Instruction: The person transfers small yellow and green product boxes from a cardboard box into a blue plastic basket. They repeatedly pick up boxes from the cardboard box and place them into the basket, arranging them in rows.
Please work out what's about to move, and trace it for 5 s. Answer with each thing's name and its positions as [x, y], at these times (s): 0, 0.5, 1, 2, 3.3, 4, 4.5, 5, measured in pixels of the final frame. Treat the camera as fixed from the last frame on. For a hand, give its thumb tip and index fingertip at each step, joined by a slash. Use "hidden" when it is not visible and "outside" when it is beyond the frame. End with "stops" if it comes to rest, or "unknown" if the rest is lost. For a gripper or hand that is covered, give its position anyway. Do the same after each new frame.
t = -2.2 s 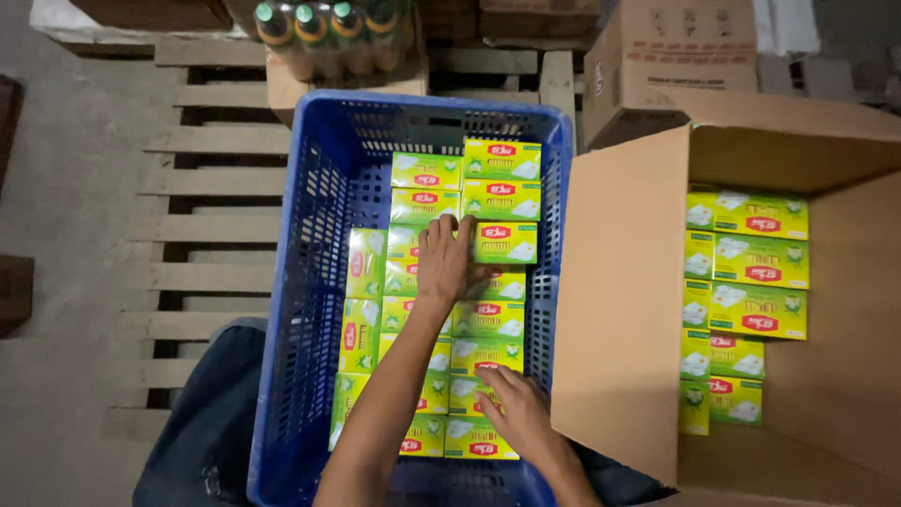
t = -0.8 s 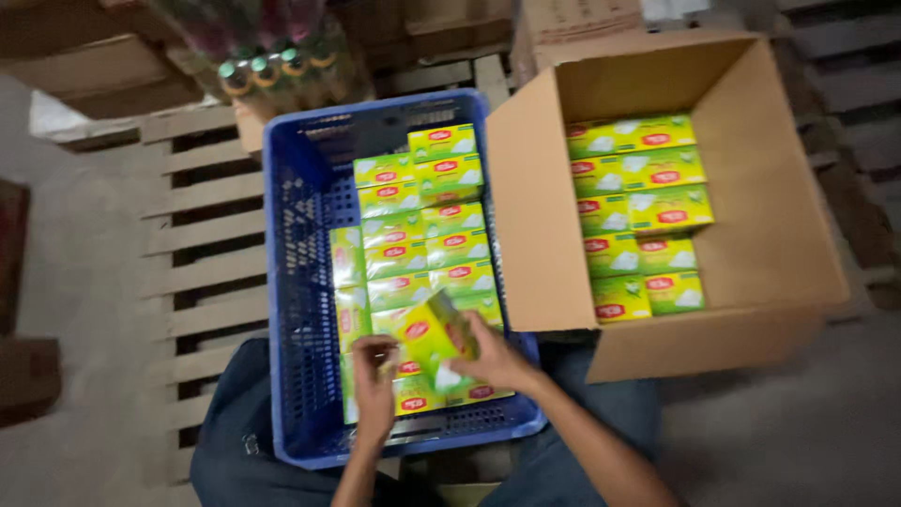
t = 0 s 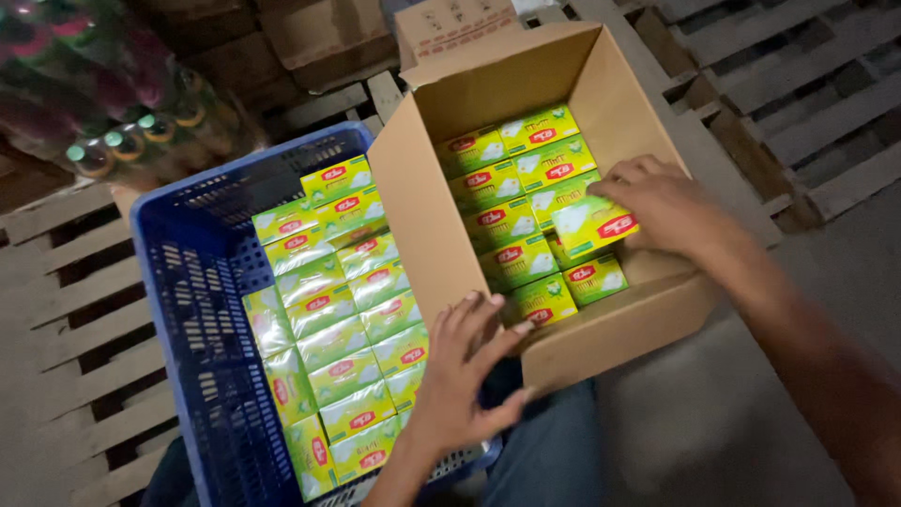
yellow-green tea box: [594, 223] [575, 246] [574, 248] [586, 239] stops
yellow-green tea box: [268, 320] [268, 320] [268, 320] [268, 320] [266, 313] [241, 291] [295, 369] [349, 445]
left hand: [529, 389]/[526, 329] [536, 380]/[533, 340] [533, 376]/[528, 346] [527, 375]/[512, 322] [289, 330]/[232, 318] [266, 288]/[225, 274] [242, 348]/[257, 360] [306, 418]/[300, 415]
right hand: [629, 247]/[590, 190] [610, 235]/[572, 217] [608, 256]/[601, 245] [499, 287]/[479, 271] [413, 387]/[407, 370] [417, 387]/[413, 376] [395, 388]/[387, 358] [372, 462]/[348, 402]

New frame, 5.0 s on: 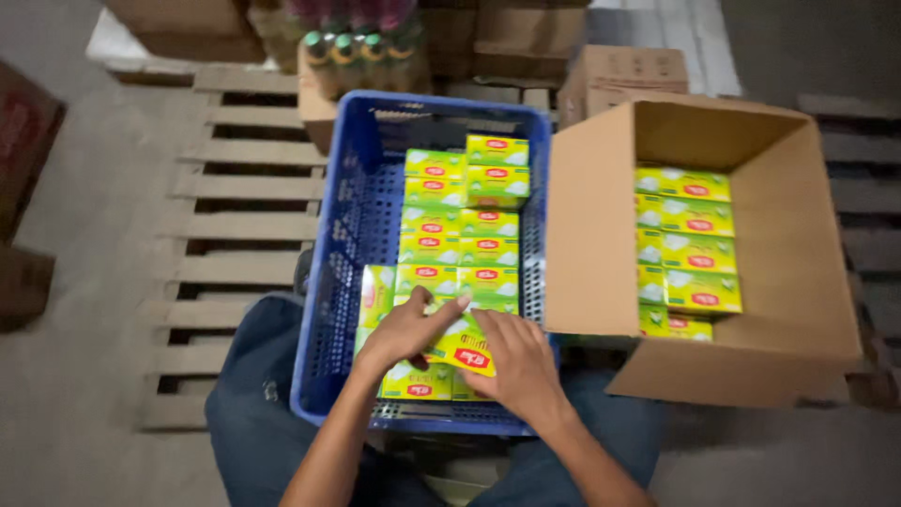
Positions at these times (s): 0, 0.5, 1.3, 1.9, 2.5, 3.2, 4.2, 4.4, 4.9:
yellow-green tea box: [462, 345] [700, 263] [700, 330] [677, 352] [685, 344] [712, 330] stops
left hand: [467, 297]/[432, 303] [564, 292]/[570, 254] [648, 371]/[657, 341] [651, 379]/[654, 351] [650, 381]/[655, 351] [661, 348]/[662, 334] [435, 384]/[430, 351] [437, 329]/[438, 303] [467, 194]/[476, 173]
right hand: [464, 373]/[475, 312] [697, 321]/[758, 244] [717, 351]/[693, 305] [710, 379]/[693, 351] [699, 356]/[701, 360] [760, 233]/[756, 234] [490, 356]/[485, 344] [491, 356]/[486, 344] [485, 369]/[480, 352]

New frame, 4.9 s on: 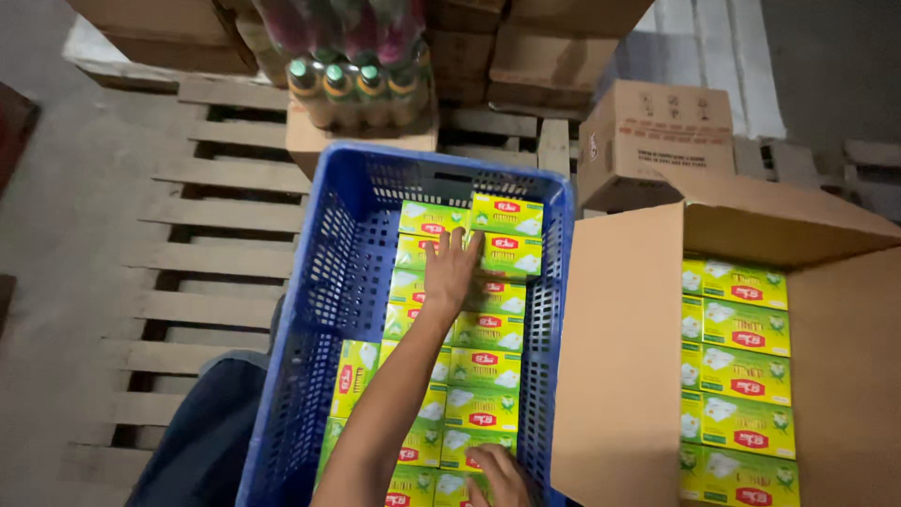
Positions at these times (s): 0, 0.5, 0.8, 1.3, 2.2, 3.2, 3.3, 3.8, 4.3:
yellow-green tea box: [507, 255] [488, 277] [452, 330] outside [789, 391] [765, 274] [759, 273] [762, 268] [774, 269]
left hand: [465, 258]/[476, 235] [470, 306]/[454, 262] [433, 362]/[418, 314] outside/[461, 463] outside [615, 483]/[617, 439] [607, 474]/[620, 447] [612, 485]/[627, 462] outside/[651, 499]
right hand: [470, 477]/[465, 454] [466, 473]/[463, 454] [472, 474]/[466, 456] outside/[505, 486] [766, 429]/[796, 358] [770, 299]/[766, 243] [768, 296]/[761, 241] [767, 299]/[763, 249] [752, 320]/[755, 271]

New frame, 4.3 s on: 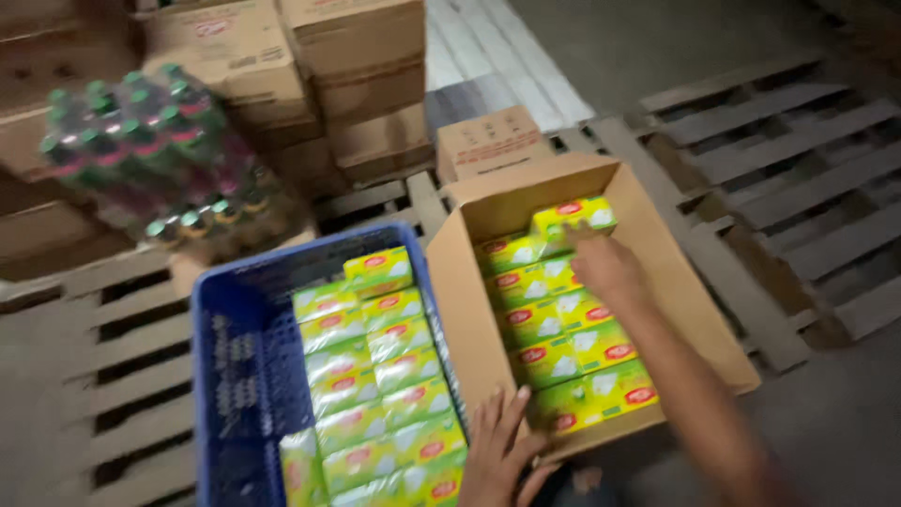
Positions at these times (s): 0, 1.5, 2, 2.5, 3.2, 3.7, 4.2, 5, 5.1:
yellow-green tea box: [377, 269] [382, 274] [371, 293] [329, 398] [494, 445] [593, 274] [579, 257] stops
left hand: [554, 463]/[545, 441] [368, 303]/[353, 266] [360, 319]/[340, 295] [312, 433]/[295, 391] [397, 426]/[405, 386] [601, 485]/[599, 426] [589, 466]/[582, 416] [587, 455]/[581, 431] [583, 453]/[579, 433]
right hand: [581, 264]/[567, 228] [399, 501]/[399, 472] [414, 489]/[398, 465] [362, 476]/[345, 439] [515, 461]/[508, 391] [599, 296]/[589, 249] [628, 273]/[574, 234] [600, 264]/[573, 232] [610, 270]/[574, 235]

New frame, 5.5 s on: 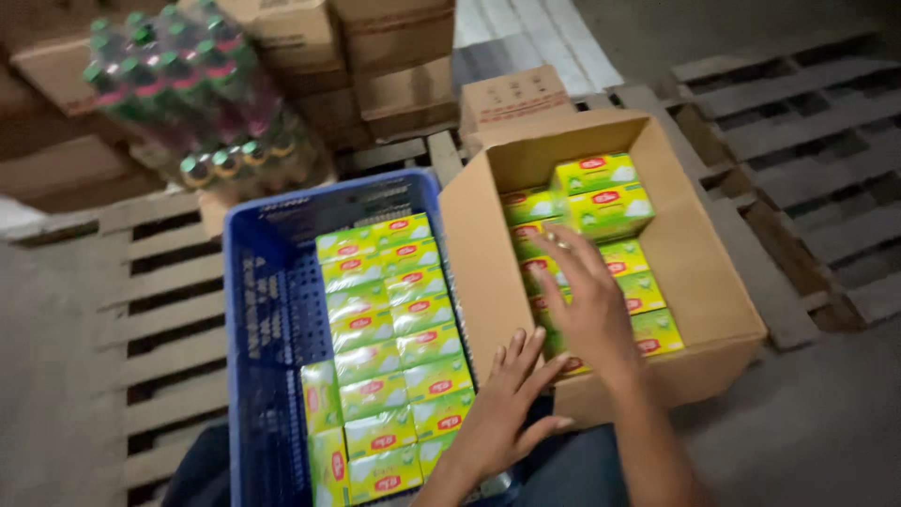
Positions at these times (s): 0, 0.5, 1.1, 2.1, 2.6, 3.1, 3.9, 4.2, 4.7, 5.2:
yellow-green tea box: [321, 396] [321, 396] [331, 392] [326, 412] [414, 446] [574, 299] [620, 250] stops
left hand: [566, 419]/[567, 359] [351, 471]/[358, 426] [328, 381]/[318, 363] [329, 393]/[295, 361] [420, 399]/[388, 398] [469, 350]/[465, 322] [577, 402]/[568, 375] [579, 400]/[572, 375] [578, 400]/[570, 377] [572, 409]/[577, 357]
right hand: [539, 270]/[531, 233] [417, 444]/[403, 428] [428, 444]/[420, 421] [412, 443]/[402, 410] outside/[428, 387] [574, 332]/[616, 249] [681, 264]/[607, 225] [685, 263]/[611, 231] [647, 256]/[610, 223] [632, 282]/[614, 222]

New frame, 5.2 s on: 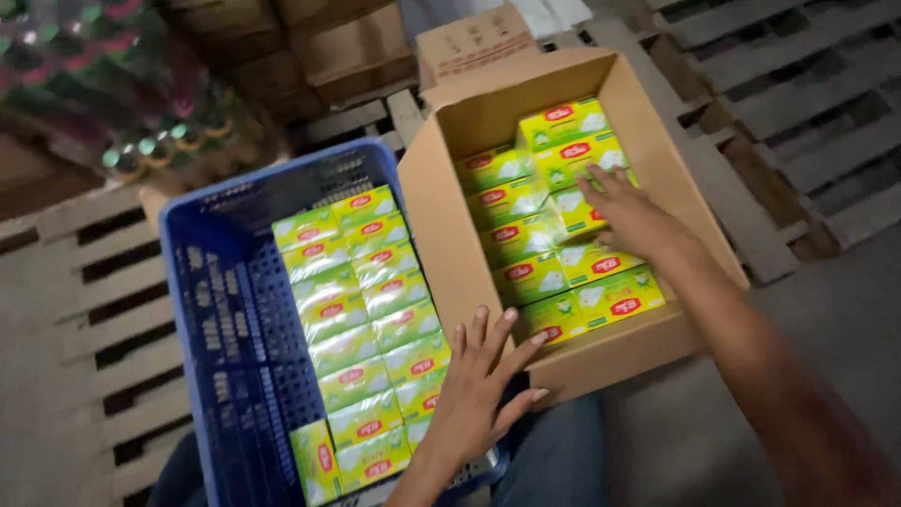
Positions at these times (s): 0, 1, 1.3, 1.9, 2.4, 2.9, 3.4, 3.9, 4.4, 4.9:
yellow-green tea box: [315, 462] [313, 468] [316, 470] [305, 475] [326, 506] outside [500, 461] [627, 267] [614, 248] [610, 247]
left hand: [539, 391]/[541, 337] [322, 427]/[304, 410] [329, 425]/[314, 424] [318, 428]/[304, 413] [335, 430]/[338, 440] [422, 413]/[413, 439] [419, 346]/[426, 340] [531, 393]/[517, 323] [544, 388]/[548, 347] [547, 386]/[549, 347]
right hand: [603, 241]/[579, 179] [392, 433]/[372, 417] [399, 436]/[381, 420] [412, 428]/[395, 412] [398, 469]/[363, 443] [457, 492]/[400, 477] [492, 446]/[495, 412] [652, 294]/[605, 234] [641, 264]/[590, 217] [639, 266]/[607, 198]

